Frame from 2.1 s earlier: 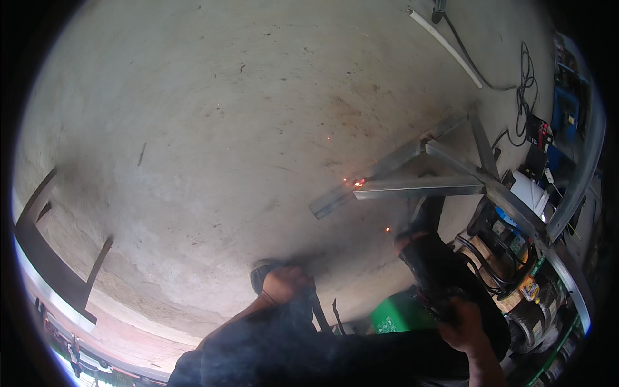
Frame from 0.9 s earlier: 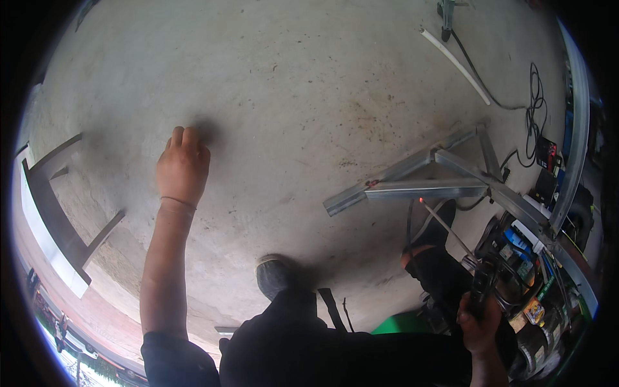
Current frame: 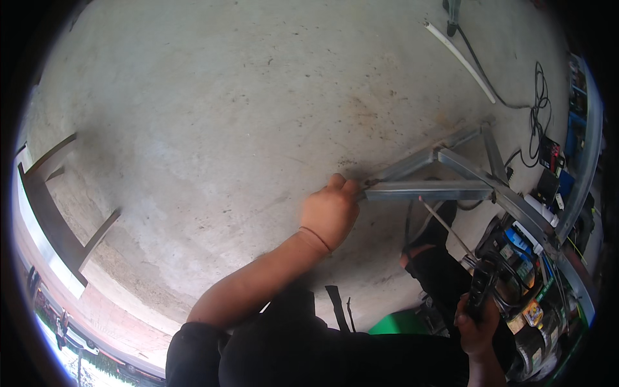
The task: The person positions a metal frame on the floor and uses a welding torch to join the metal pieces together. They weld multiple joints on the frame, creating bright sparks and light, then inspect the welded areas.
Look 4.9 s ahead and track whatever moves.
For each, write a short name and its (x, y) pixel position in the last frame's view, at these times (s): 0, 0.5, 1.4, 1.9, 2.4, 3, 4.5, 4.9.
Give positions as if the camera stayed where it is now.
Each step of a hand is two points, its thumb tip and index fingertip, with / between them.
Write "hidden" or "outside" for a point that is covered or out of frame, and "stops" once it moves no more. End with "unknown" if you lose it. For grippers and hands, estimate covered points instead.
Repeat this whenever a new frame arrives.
black welding electrode holder: (479, 288) (476, 286) (436, 235) (430, 232) (436, 230) (428, 233) (425, 230) (427, 228)
left hand: (347, 201)/(349, 194) (350, 204)/(349, 197) (351, 214)/(354, 203) (352, 218)/(352, 211) (354, 212)/(357, 200) (352, 214)/(357, 204) (348, 218)/(351, 207) (317, 264)/(314, 263)
right hand: (462, 315)/(465, 299) (458, 315)/(465, 296) (442, 275)/(451, 255) (438, 269)/(446, 249) (442, 268)/(451, 251) (434, 272)/(442, 251) stops

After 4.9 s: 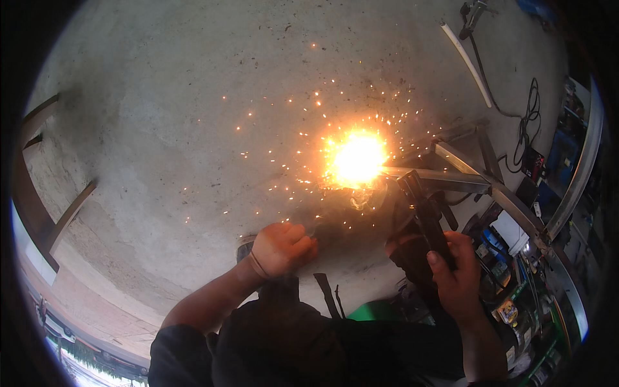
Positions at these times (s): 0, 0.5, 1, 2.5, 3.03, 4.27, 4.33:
black welding electrode holder: (426, 218) (422, 219) (428, 220) (431, 230) (454, 227) (433, 223) (434, 223)
left hand: (307, 249)/(305, 248) (295, 266)/(298, 261) (292, 264)/(292, 262) (339, 230)/(331, 230) (345, 190)/(344, 187) (306, 197)/(319, 191) (317, 186)/(330, 181)
right hand: (432, 257)/(440, 238) (429, 255)/(439, 236) (433, 258)/(442, 238) (431, 259)/(439, 239) (449, 271)/(455, 250) (430, 266)/(437, 243) (430, 267)/(437, 244)

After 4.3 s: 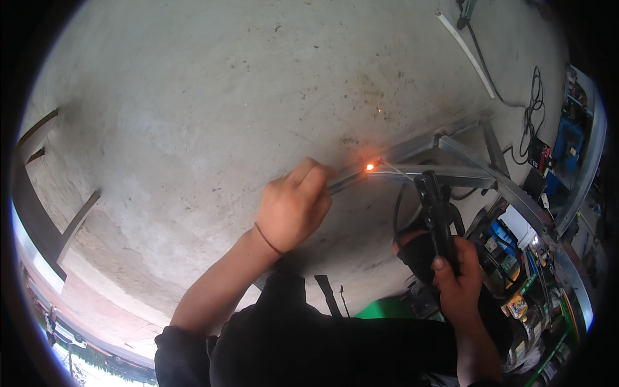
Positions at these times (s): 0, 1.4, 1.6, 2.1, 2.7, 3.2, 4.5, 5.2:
black welding electrode holder: (438, 219) (422, 222) (425, 228) (493, 269) (480, 274) (475, 261) (462, 229) (424, 213)
left hand: (316, 186)/(329, 180) (284, 278)/(284, 274) (285, 275)/(283, 274) (290, 215)/(305, 207) (347, 163)/(364, 153) (204, 135)/(218, 116) (504, 184)/(508, 154) (399, 163)/(397, 149)
right hand: (435, 264)/(442, 240) (428, 260)/(434, 239) (427, 260)/(432, 242) (466, 306)/(481, 286) (477, 304)/(490, 284) (475, 285)/(484, 272) (450, 253)/(449, 248) (420, 236)/(415, 236)

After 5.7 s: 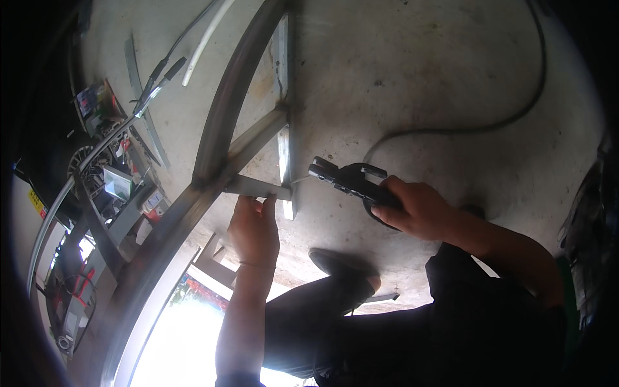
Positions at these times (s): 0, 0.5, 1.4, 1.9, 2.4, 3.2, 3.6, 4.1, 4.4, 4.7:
black welding electrode holder: (354, 184) (341, 189) (347, 187) (342, 190) (362, 197) (338, 190) (343, 193) (353, 195) (355, 188) (355, 180)
right hand: (377, 214)/(385, 198) (364, 217)/(373, 201) (358, 209)/(360, 186) (357, 215)/(361, 193) (370, 218)/(362, 189) (351, 213)/(358, 196) (358, 217)/(365, 201) (366, 220)/(361, 196) (368, 216)/(372, 198) (374, 214)/(378, 199)

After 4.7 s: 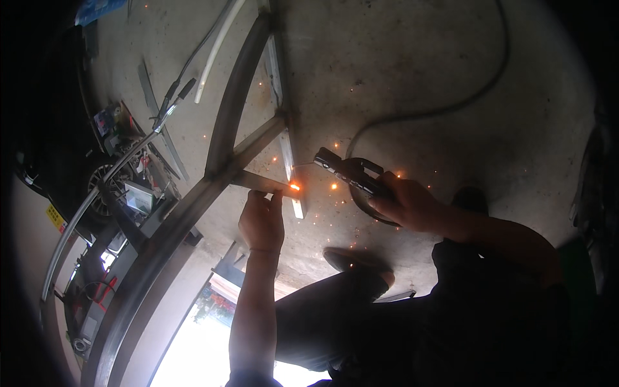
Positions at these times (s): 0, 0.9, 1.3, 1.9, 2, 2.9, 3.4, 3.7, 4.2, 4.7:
black welding electrode holder: (354, 175) (348, 192) (343, 194) (348, 196) (352, 197) (438, 133) hidden hidden outside (370, 266)
left hand: (281, 191)/(270, 192) (278, 203)/(270, 206) (274, 203)/(269, 204) (273, 204)/(270, 200) (274, 201)/(272, 198) (262, 228)/(260, 227) (205, 290)/(205, 287) (197, 314)/(195, 310) (311, 326)/(309, 308) (283, 169)/(273, 164)
right hand: (373, 205)/(378, 191) (371, 218)/(377, 205) (354, 213)/(363, 200) (360, 215)/(371, 203) (362, 215)/(372, 202) (443, 180)/(449, 178) unknown

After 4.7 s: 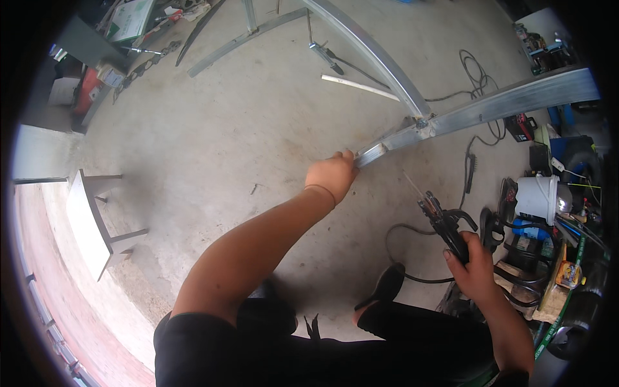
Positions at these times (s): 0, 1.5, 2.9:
black welding electrode holder: (445, 227) (420, 204) (415, 201)
left hand: (354, 174)/(343, 165) (354, 174)/(341, 173) (304, 243)/(302, 245)
right hand: (447, 256)/(458, 237) (418, 228)/(430, 213) (416, 222)/(427, 209)

